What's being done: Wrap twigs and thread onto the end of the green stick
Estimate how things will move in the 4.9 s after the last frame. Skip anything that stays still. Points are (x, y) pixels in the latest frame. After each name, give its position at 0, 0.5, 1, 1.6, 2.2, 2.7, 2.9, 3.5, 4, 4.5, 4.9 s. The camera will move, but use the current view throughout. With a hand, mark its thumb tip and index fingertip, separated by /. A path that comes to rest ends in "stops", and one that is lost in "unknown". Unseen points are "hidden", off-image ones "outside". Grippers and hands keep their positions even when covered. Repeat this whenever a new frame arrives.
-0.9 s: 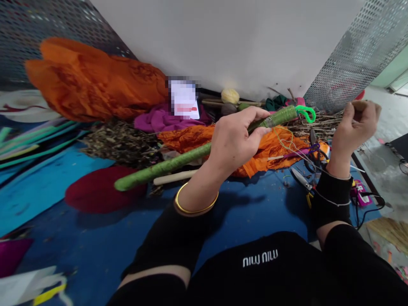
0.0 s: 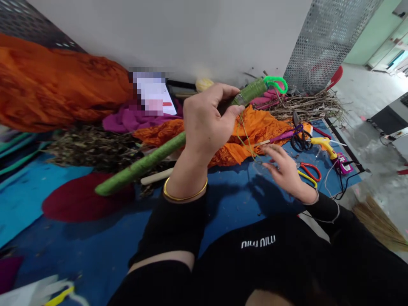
green thread-wrapped stick with loop: (182, 139) (184, 139) (187, 139) (188, 141) (194, 142) (195, 141) (196, 141) (198, 139) (196, 138) (201, 141) (199, 141)
thin olive-green thread: (247, 139) (248, 139) (246, 139) (248, 142) (248, 144) (248, 144) (249, 146) (251, 118) (271, 103) (263, 110) (259, 111)
pale grey string: (333, 219) (402, 185) (340, 124) (293, 77) hidden hidden hidden hidden hidden hidden hidden
left hand: (244, 104)/(241, 95) (246, 105)/(239, 96) (243, 110)/(245, 102) (244, 111)/(247, 102) (248, 113)/(250, 103) (248, 116)/(252, 105) (249, 116)/(252, 105) (247, 112)/(252, 101) (246, 110)/(251, 99) (251, 115)/(252, 105) (250, 115)/(255, 105)
right hand: (263, 164)/(257, 155) (317, 178)/(323, 175) unknown

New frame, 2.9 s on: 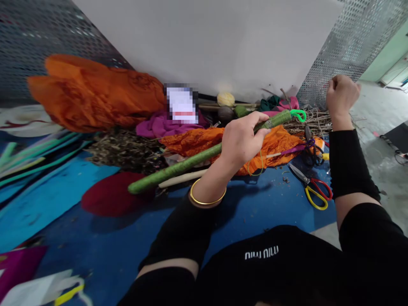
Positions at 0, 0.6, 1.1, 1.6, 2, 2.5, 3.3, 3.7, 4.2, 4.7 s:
green thread-wrapped stick with loop: (214, 151) (216, 149) (214, 148) (218, 151) (216, 151) (216, 153) (219, 158) (223, 159) (220, 156) (216, 156)
thin olive-green thread: (261, 158) (267, 133) (288, 122) (280, 128) (276, 128) (286, 126) (278, 129) (277, 129) (297, 117) (307, 112)
left hand: (264, 130)/(268, 120) (262, 127)/(268, 117) (262, 125)/(268, 115) (266, 129)/(268, 120) (265, 129)/(270, 120) (267, 132)/(271, 125) (267, 140)/(273, 134) (270, 143)/(278, 132) (270, 138)/(275, 129) (268, 133)/(273, 123)
right hand: (329, 87)/(328, 85) (259, 139)/(260, 138) (304, 121)/(290, 135) (292, 122)/(286, 143) (283, 132)/(277, 149) (302, 124)/(290, 134) (281, 124)/(279, 135) (279, 122)/(279, 135) (312, 97)/(313, 113) (327, 101)/(323, 115)

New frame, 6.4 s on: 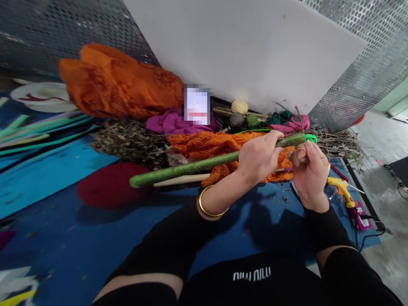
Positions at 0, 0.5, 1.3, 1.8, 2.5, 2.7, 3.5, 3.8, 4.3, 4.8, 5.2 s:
green thread-wrapped stick with loop: (221, 161) (219, 160) (219, 161) (219, 165) (222, 169) (222, 170) (223, 163) stops
thin olive-green thread: (295, 146) (300, 145) (287, 155) (292, 149) (291, 149) (292, 150) (290, 138) (287, 148) (290, 146) (295, 148) (298, 149)
left hand: (278, 147)/(282, 138) (275, 146)/(280, 138) (275, 149)/(281, 143) (274, 154)/(282, 146) (280, 156)/(286, 151) (280, 156)/(285, 152) (279, 151)/(288, 142) (278, 145)/(285, 135) (277, 142)/(284, 134) (279, 146)/(282, 135) (277, 148)/(283, 140)
right hand: (305, 140)/(301, 158) (314, 144)/(301, 154) (297, 170)/(295, 181) (298, 151)/(292, 161) (294, 147)/(292, 160) (295, 147)/(291, 160) (291, 141)/(288, 136) (285, 149)/(286, 160) (315, 146)/(300, 165) (309, 146)/(298, 166) (312, 151)/(302, 165)

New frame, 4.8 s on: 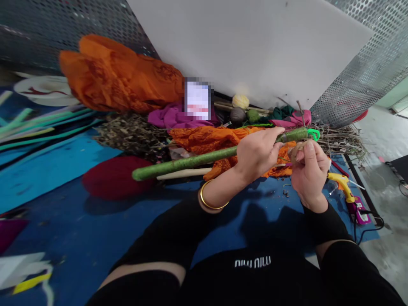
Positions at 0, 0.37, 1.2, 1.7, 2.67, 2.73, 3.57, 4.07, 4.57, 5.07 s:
green thread-wrapped stick with loop: (223, 154) (222, 155) (222, 160) (224, 162) (222, 158) (223, 156) (220, 158) (221, 159) (220, 154) (220, 152)
thin olive-green thread: (296, 142) (298, 143) (292, 142) (290, 141) (313, 128) (314, 127) hidden hidden hidden (292, 146)
left hand: (280, 141)/(283, 130) (278, 143)/(284, 136) (279, 148)/(281, 137) (281, 149)/(286, 145) (278, 143)/(284, 137) (277, 142)/(284, 137) (279, 143)/(285, 137) (281, 144)/(285, 137) (279, 139)/(284, 130) (278, 136)/(286, 126)
right hand: (310, 140)/(299, 161) (313, 145)/(302, 160) (301, 141)/(294, 154) (293, 138)/(291, 149) (331, 125)/(326, 137) (335, 126)/(330, 137) (393, 126)/(362, 102) outside (309, 191)/(303, 190) (297, 155)/(291, 164)

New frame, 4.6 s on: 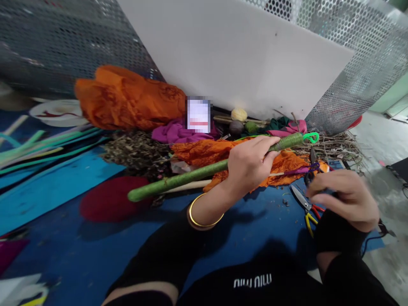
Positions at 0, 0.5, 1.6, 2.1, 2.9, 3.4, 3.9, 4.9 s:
thin olive-green thread: hidden (287, 156) (295, 152) (289, 150) (296, 145) (297, 144) (291, 150) (289, 151)
left hand: (274, 149)/(279, 140) (274, 146)/(281, 137) (276, 152)/(280, 145) (276, 157)/(281, 150) (279, 156)/(283, 152) (279, 155)/(284, 146) (274, 146)/(280, 137) (277, 151)/(279, 144)
right hand: (305, 198)/(300, 198) (291, 164)/(286, 173) (316, 155)/(307, 165) (298, 153)/(293, 163) (311, 144)/(306, 155) (297, 141)/(302, 146) (295, 152)/(292, 162) (296, 148)/(293, 166)

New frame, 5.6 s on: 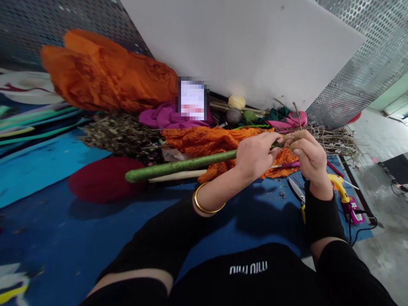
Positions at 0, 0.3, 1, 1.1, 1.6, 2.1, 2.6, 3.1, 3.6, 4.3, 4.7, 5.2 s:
thin olive-green thread: (287, 144) (298, 140) (288, 142) (289, 142) (299, 138) (291, 133) (293, 144) (293, 143) (291, 144) (289, 141) (287, 140) (311, 133)
left hand: (276, 147)/(280, 141) (276, 149)/(280, 141) (275, 154)/(280, 151) (277, 154)/(282, 148) (276, 150)/(282, 145) (277, 147)/(285, 137) (272, 136)/(280, 126) (274, 139)/(281, 130) (273, 140)/(280, 132) (275, 149)/(280, 143) (276, 150)/(281, 145) (276, 149)/(283, 140)
right hand: (293, 148)/(287, 157) (312, 140)/(302, 151) (290, 140)/(287, 152) (290, 140)/(286, 151) (307, 132)/(305, 144) (288, 139)/(284, 136) (310, 155)/(293, 160) (308, 143)/(297, 160) (307, 150)/(292, 162) (296, 140)/(288, 150) (287, 138)/(285, 148) (332, 123)/(326, 136)

